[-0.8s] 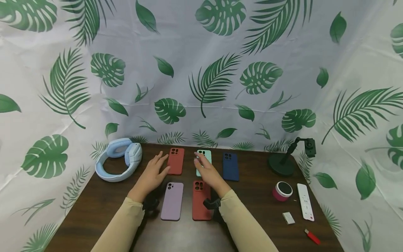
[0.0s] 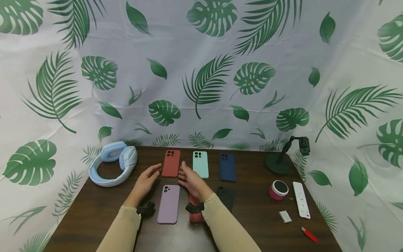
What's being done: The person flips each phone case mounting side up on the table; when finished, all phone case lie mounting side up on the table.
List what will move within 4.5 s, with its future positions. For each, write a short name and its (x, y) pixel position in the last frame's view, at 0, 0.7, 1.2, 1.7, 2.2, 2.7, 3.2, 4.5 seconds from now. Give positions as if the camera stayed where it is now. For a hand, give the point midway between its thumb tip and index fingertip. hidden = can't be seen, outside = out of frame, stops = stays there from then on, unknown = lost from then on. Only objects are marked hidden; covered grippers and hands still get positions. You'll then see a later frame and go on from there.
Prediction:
right hand: (184, 164) (184, 165) (183, 162) (178, 160) (169, 163) (162, 170) (163, 174) (167, 173)

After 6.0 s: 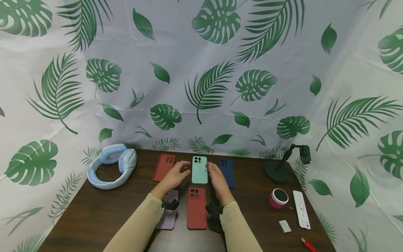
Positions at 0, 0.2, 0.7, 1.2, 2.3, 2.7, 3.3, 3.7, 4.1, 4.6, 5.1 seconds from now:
mint green phone case: (200, 170) (200, 170) (200, 169) (199, 170) (199, 168) (199, 166) (197, 165) (193, 165) (194, 166) stops
right hand: (210, 162) (212, 163) (212, 165) (211, 166) (210, 166) (209, 165) (203, 165) (197, 171) (196, 174) (201, 172) (201, 171)

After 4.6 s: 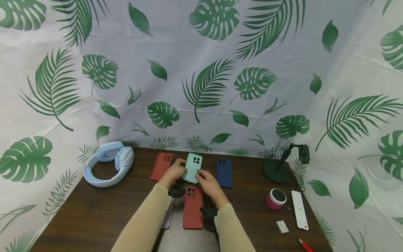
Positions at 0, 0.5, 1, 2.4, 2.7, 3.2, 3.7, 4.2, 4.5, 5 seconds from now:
left hand: (188, 165) (188, 167) (187, 167) (220, 169) (220, 169) (221, 172) (220, 172) (221, 172) stops
right hand: (198, 171) (199, 170) (203, 170) (235, 174) (234, 174) (234, 174) (234, 174) (234, 172) (233, 171) (229, 169)

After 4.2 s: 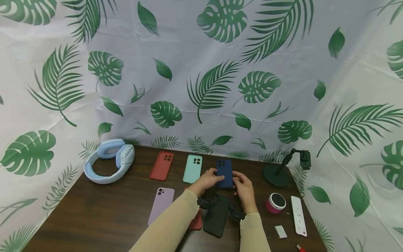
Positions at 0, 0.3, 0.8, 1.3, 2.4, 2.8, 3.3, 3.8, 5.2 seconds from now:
left hand: (222, 173) (223, 172) (224, 172) (225, 172) (218, 170) (220, 172) (220, 174) (219, 174) (227, 209)
right hand: (235, 175) (234, 173) (230, 171) (226, 175) (232, 173) (234, 173) (234, 174) (235, 178) (234, 197)

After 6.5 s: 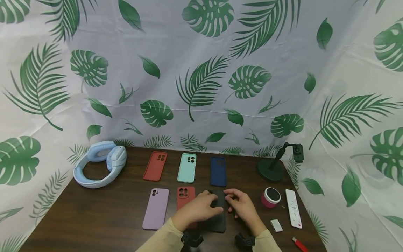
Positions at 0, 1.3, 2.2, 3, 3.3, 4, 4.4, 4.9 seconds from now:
left hand: (222, 203) (223, 202) (218, 199) (214, 199) (213, 201) (219, 201) (219, 203) (212, 203)

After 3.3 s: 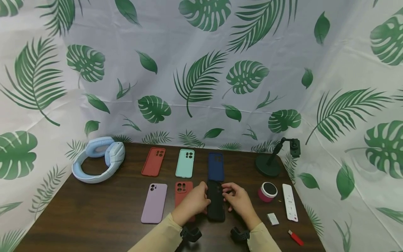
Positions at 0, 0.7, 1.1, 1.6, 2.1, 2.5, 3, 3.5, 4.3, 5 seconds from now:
left hand: (211, 195) (217, 196) (217, 197) (210, 198) (187, 190) (183, 194) (185, 195) (183, 197) (188, 197) (191, 194)
right hand: (224, 191) (228, 190) (228, 190) (227, 187) (204, 191) (192, 194) (191, 195) (191, 195) (193, 194) (193, 190)

